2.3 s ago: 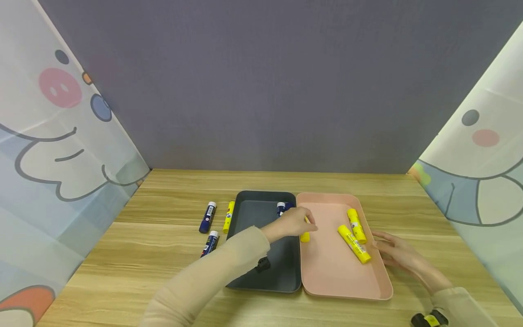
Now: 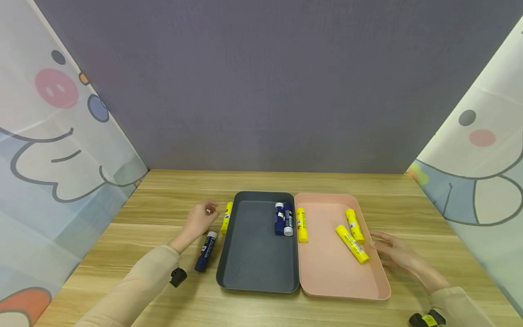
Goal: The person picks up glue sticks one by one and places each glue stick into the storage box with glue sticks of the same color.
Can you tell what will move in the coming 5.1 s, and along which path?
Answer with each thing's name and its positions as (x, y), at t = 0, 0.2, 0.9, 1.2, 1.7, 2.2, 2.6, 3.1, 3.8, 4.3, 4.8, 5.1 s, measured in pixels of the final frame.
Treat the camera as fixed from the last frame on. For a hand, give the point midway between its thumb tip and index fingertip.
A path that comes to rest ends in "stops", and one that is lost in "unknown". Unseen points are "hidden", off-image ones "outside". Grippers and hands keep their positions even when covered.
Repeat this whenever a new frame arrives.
dark blue glue stick: (206, 217) (206, 217) (206, 218) (206, 217) (205, 217) (204, 218) (204, 216) (208, 211) (220, 206) (230, 205) (243, 206) (251, 207)
left hand: (214, 211) (209, 212) (200, 216) (200, 217) (200, 220) (199, 219) (199, 218) (203, 212) (216, 207) (228, 206) (241, 207) (249, 209)

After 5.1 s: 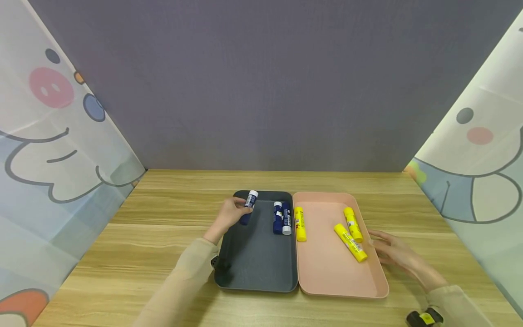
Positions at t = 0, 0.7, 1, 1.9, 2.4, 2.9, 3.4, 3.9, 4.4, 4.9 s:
dark blue glue stick: (248, 207) (259, 210) (260, 210) (262, 214) (262, 215) (238, 211) stops
left hand: (247, 208) (257, 212) (259, 211) (261, 216) (261, 216) (258, 212) (255, 212) (245, 212) (229, 213) (215, 216)

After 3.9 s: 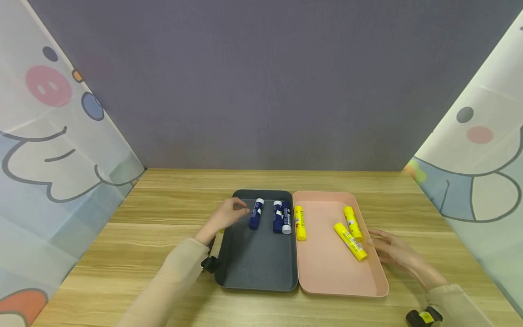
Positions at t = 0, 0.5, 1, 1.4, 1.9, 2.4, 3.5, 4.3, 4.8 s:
left hand: (245, 211) (230, 212) (215, 215) (207, 221) (202, 231) (200, 241) (201, 246) (202, 246) (200, 239)

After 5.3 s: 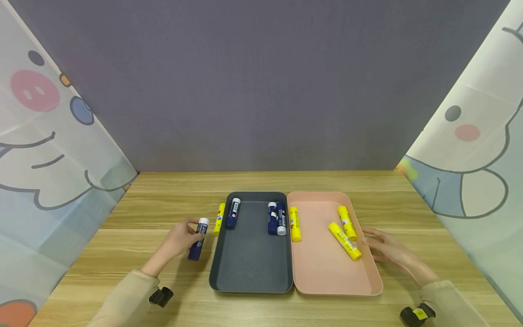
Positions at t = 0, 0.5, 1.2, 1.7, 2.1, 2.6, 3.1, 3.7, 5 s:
dark blue glue stick: (199, 239) (207, 232) (221, 222) (231, 218) (237, 216) (246, 212) (251, 214) (254, 215) (259, 217)
left hand: (196, 233) (204, 226) (219, 216) (230, 212) (237, 209) (246, 206) (251, 208) (253, 210) (255, 212)

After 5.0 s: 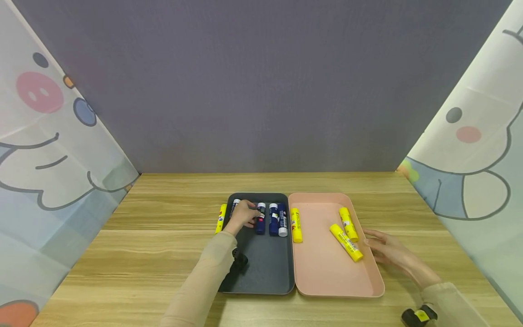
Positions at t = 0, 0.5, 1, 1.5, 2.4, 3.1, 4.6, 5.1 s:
left hand: (256, 213) (257, 210) (258, 208) (256, 207) (235, 208) (218, 210) (216, 218) (217, 219)

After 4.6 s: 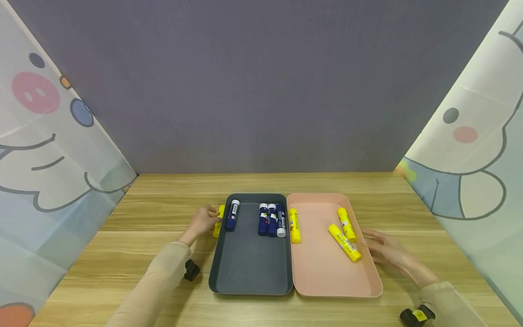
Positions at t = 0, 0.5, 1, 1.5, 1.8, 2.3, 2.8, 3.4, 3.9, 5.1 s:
yellow glue stick: (219, 221) (218, 222) (218, 222) (215, 220) (215, 220) (214, 216) (218, 213) (228, 208) (241, 207) (281, 208)
left hand: (214, 219) (215, 220) (215, 222) (213, 221) (212, 220) (210, 216) (214, 211) (224, 208) (237, 205) (279, 206)

